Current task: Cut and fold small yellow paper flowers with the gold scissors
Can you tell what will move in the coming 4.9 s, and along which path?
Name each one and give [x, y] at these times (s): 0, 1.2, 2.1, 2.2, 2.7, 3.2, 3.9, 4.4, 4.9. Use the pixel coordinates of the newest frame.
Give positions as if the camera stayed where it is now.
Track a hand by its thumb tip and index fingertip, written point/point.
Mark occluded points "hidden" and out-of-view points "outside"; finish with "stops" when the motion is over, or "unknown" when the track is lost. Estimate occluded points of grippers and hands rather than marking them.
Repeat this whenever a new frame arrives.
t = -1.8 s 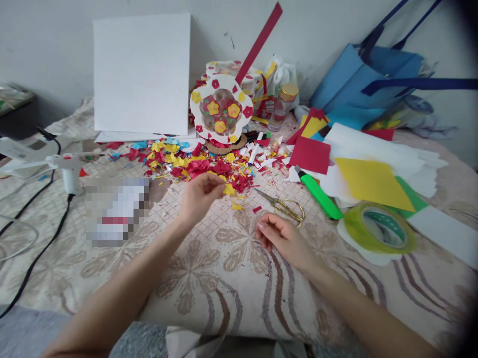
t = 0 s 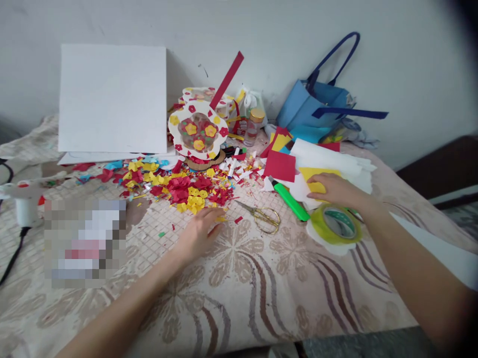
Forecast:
yellow paper sheet: [320, 179] hidden [318, 185] [320, 186] [318, 186] [327, 187] [236, 267] [234, 266] [230, 259]
left hand: [221, 224]/[228, 217] [189, 228]/[189, 209] [171, 238]/[170, 221] [183, 240]/[185, 226] [206, 252]/[213, 245] [207, 254]/[213, 246] [207, 269]/[220, 244] [203, 285]/[221, 266] [201, 289]/[210, 290]

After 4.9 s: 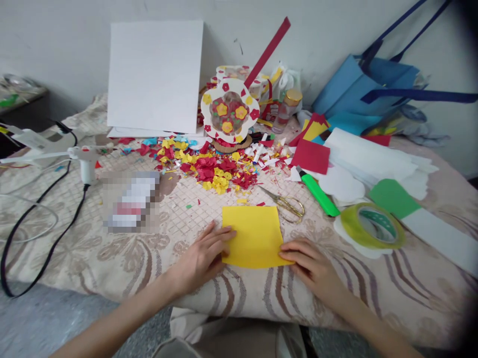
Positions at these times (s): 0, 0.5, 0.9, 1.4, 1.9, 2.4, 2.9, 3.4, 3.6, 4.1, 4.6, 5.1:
yellow paper sheet: [252, 236] [252, 226] [252, 227] [252, 227] [251, 227] [251, 228] [251, 228] [251, 228] [251, 228] [251, 228] stops
left hand: [222, 258]/[229, 260] [228, 242]/[223, 249] [227, 240]/[223, 247] [225, 240]/[225, 246] [224, 241]/[222, 249] [225, 240]/[222, 249] [223, 240]/[224, 233] [223, 239]/[225, 227] [223, 239]/[226, 227] [223, 241]/[235, 229] [225, 254]/[253, 256] [223, 268]/[239, 258]
right hand: [292, 261]/[280, 258] [286, 249]/[284, 251] [283, 242]/[287, 251] [281, 242]/[287, 250] [279, 241]/[286, 250] [280, 241]/[286, 250] [280, 241]/[287, 251] [282, 242]/[284, 249] [281, 242]/[285, 250] [281, 242]/[283, 249] [281, 242]/[284, 250] [256, 279]/[248, 254]

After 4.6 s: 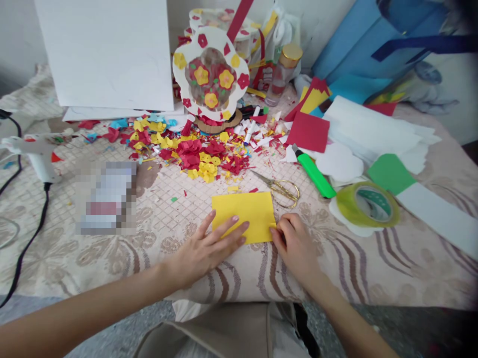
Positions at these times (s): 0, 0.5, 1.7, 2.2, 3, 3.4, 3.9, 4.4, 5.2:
yellow paper sheet: [243, 216] [243, 214] [247, 213] [246, 217] [250, 212] [253, 215] [256, 215] [251, 214] [249, 212]
green utility knife: [314, 174] [314, 174] [314, 170] [313, 174] [319, 148] [298, 194] [283, 177] [302, 187] [334, 229]
gold scissors: [279, 187] [279, 187] [279, 187] [279, 187] [305, 156] [309, 161] stops
left hand: [216, 247]/[246, 248] [216, 261]/[232, 248] [234, 245]/[261, 243] [245, 255]/[265, 243] [255, 238]/[265, 221] [256, 243]/[275, 233] [255, 241]/[270, 224] [263, 235]/[274, 218] [266, 226]/[277, 208]
right hand: [275, 229]/[277, 236] [249, 271]/[240, 247] [312, 179]/[317, 167] [304, 184]/[308, 176] [313, 161]/[320, 153] [290, 207]/[297, 204] [280, 192]/[284, 185] [297, 199]/[294, 187] [311, 251]/[307, 230]

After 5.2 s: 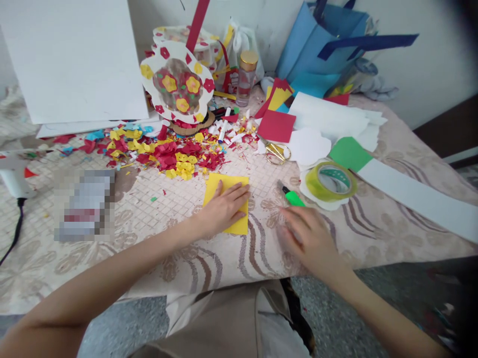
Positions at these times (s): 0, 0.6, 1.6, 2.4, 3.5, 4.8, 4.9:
green utility knife: [299, 205] [307, 215] [307, 215] [289, 266] [277, 273] stops
left hand: [242, 213]/[252, 195] [247, 200]/[243, 183] [242, 211]/[252, 195] [239, 201]/[249, 187] [247, 221]/[255, 205] [246, 220]/[249, 199] unknown
right hand: [283, 228]/[277, 210] [258, 246]/[243, 233] [261, 258]/[243, 248] [303, 278]/[279, 249] [286, 288]/[272, 258] stops

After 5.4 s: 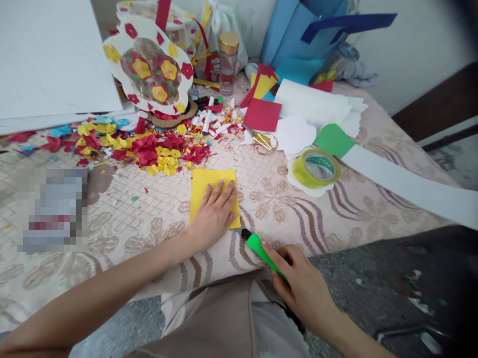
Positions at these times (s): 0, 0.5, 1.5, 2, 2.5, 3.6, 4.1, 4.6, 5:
yellow paper sheet: [214, 198] [214, 198] [214, 198] [214, 197] [214, 198] [215, 200] [241, 145] [303, 128] [303, 128]
yellow paper strip: hidden hidden hidden hidden hidden [239, 218] [239, 205] [235, 211] [235, 211]
green utility knife: [266, 257] [266, 249] [265, 237] [264, 225] [263, 210] hidden [274, 180] [268, 174] [266, 149]
right hand: [277, 270]/[262, 242] [277, 262]/[262, 234] [275, 248]/[261, 223] [274, 238]/[261, 214] [270, 222]/[259, 201] [237, 175]/[236, 173] [262, 129]/[265, 132] [267, 178]/[272, 172] [269, 162]/[264, 152]

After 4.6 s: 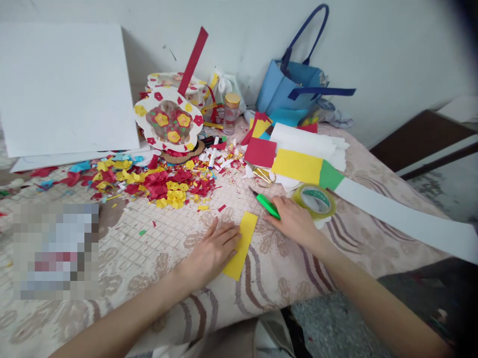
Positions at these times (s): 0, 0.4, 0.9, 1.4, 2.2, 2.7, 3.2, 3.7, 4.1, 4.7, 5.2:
yellow paper strip: [241, 246] [241, 246] [241, 246] [240, 248] [230, 200] [236, 195] [230, 197] [241, 203] [243, 202] stops
green utility knife: [270, 208] [268, 185] [272, 167] [275, 172] stops
left hand: [236, 250]/[244, 239] [234, 246]/[244, 237] [227, 237]/[237, 226] [223, 226]/[228, 218] [219, 225]/[218, 203] [220, 221]/[218, 219] [219, 220]/[210, 211] [223, 224]/[215, 217] [222, 222]/[220, 222] stops
right hand: [269, 211]/[274, 205] [271, 196]/[265, 186] [270, 177]/[269, 165] [248, 215]/[250, 214] [238, 209]/[227, 201] [239, 207]/[230, 202] [242, 207]/[245, 203] [226, 218]/[224, 219] stops

